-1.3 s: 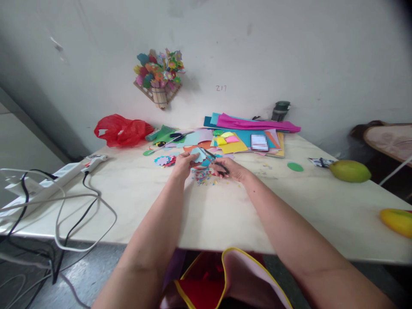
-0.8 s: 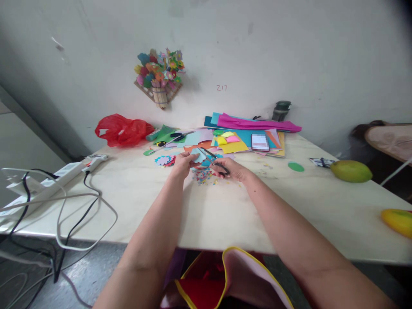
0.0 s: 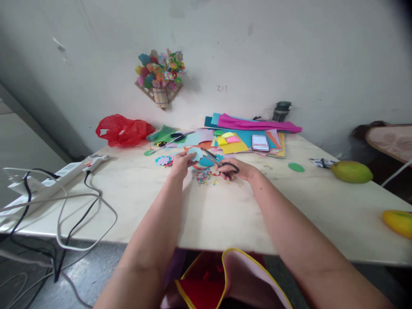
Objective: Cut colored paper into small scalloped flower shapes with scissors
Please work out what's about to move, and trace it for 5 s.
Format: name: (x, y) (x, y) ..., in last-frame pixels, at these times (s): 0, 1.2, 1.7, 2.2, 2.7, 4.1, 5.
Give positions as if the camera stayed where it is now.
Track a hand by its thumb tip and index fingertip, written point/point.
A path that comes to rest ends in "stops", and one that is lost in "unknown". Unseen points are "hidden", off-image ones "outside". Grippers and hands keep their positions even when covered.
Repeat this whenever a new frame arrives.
light blue paper circle: (196, 154) (210, 162) (201, 155) (194, 153) (198, 156) stops
left hand: (197, 153)/(195, 154) (213, 164)/(209, 165) (201, 155)/(199, 155) (194, 153)/(193, 152) (198, 155)/(196, 154) stops
right hand: (218, 170)/(219, 172) (213, 161)/(216, 153) (212, 158)/(217, 160) (216, 170)/(220, 173) (216, 177)/(219, 177) (214, 178)/(217, 177) (214, 177)/(215, 177)

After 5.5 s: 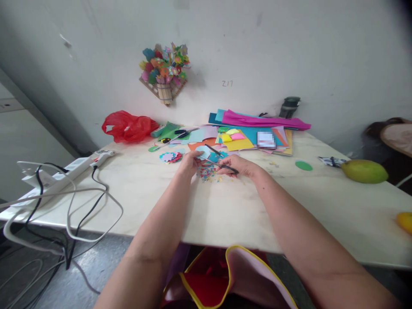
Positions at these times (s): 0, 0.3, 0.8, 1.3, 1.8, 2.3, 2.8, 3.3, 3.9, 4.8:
right hand: (216, 173)/(218, 174) (216, 173)/(218, 173) (218, 177)/(220, 176) (221, 168)/(228, 171) (211, 165)/(217, 168) (209, 163)/(214, 167) stops

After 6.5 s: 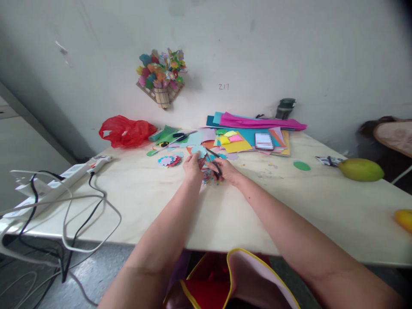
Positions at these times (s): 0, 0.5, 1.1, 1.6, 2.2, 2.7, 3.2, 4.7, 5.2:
black-handled scissors: (213, 160) (213, 160) (213, 160) (213, 160) (213, 161) (218, 159) (222, 163) stops
light blue paper circle: (199, 152) (199, 152) (199, 152) (199, 152) (198, 152) (198, 152) (200, 156) (203, 159) (204, 159)
left hand: (200, 152)/(197, 153) (200, 151)/(197, 153) (200, 152)/(197, 153) (200, 151)/(197, 154) (199, 152)/(196, 154) (198, 152)/(195, 151) (199, 156)/(199, 153) (203, 161)/(202, 158) (202, 161)/(202, 158)
right hand: (204, 164)/(210, 168) (204, 165)/(210, 167) (204, 164)/(209, 168) (203, 164)/(209, 167) (203, 165)/(209, 168) (213, 165)/(219, 169) (221, 173)/(223, 174) (220, 178)/(222, 178) (219, 178)/(220, 178)

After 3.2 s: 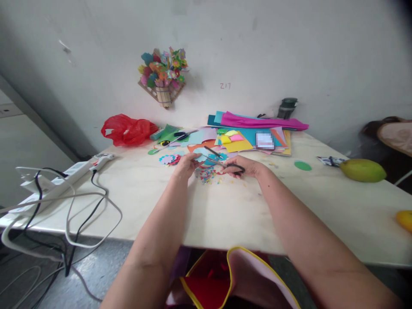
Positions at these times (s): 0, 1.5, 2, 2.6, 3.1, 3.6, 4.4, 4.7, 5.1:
right hand: (221, 172)/(223, 173) (220, 177)/(222, 178) (220, 177)/(221, 177) (220, 176)/(221, 176) (218, 176)/(221, 177) (219, 177)/(220, 177) (219, 170)/(226, 173) (218, 166)/(224, 171) (214, 168)/(221, 170)

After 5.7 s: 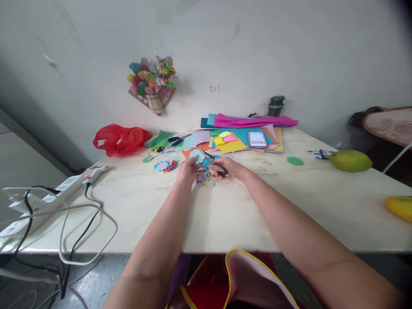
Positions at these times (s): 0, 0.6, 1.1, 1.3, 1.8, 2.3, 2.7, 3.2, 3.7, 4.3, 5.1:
light blue paper circle: (197, 156) (197, 157) (197, 156) (197, 156) (196, 157) (189, 156) (196, 162) (198, 167) stops
left hand: (197, 157)/(195, 155) (198, 157)/(196, 155) (197, 156)/(195, 154) (197, 157)/(195, 156) (197, 157)/(195, 156) (190, 156)/(188, 155) (195, 163)/(193, 162) (197, 167)/(196, 167) (198, 168)/(197, 168) stops
right hand: (208, 169)/(213, 170) (208, 170)/(214, 170) (207, 171)/(212, 170) (207, 171)/(212, 170) (208, 171)/(213, 171) (214, 171)/(218, 174) (216, 178)/(218, 178) (216, 181)/(218, 180) (216, 183)/(217, 182) stops

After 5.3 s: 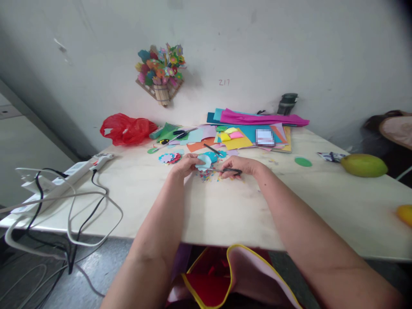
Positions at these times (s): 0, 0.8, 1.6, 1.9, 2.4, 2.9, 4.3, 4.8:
black-handled scissors: (220, 161) (221, 163) (220, 151) (221, 150) (220, 150) (220, 151) (222, 153) (220, 156)
light blue paper circle: (203, 162) (201, 159) (205, 153) (207, 154) (207, 155) (207, 154) (202, 153) (202, 152)
left hand: (204, 164)/(203, 163) (202, 159)/(200, 159) (205, 154)/(203, 152) (207, 155)/(206, 154) (208, 155)/(205, 154) (209, 155)/(207, 154) (204, 153)/(203, 151) (203, 153)/(201, 152)
right hand: (219, 179)/(220, 179) (220, 180)/(222, 179) (213, 157)/(217, 151) (214, 157)/(217, 150) (214, 157)/(217, 151) (214, 158)/(217, 150) (217, 159)/(220, 154) (214, 161)/(221, 166)

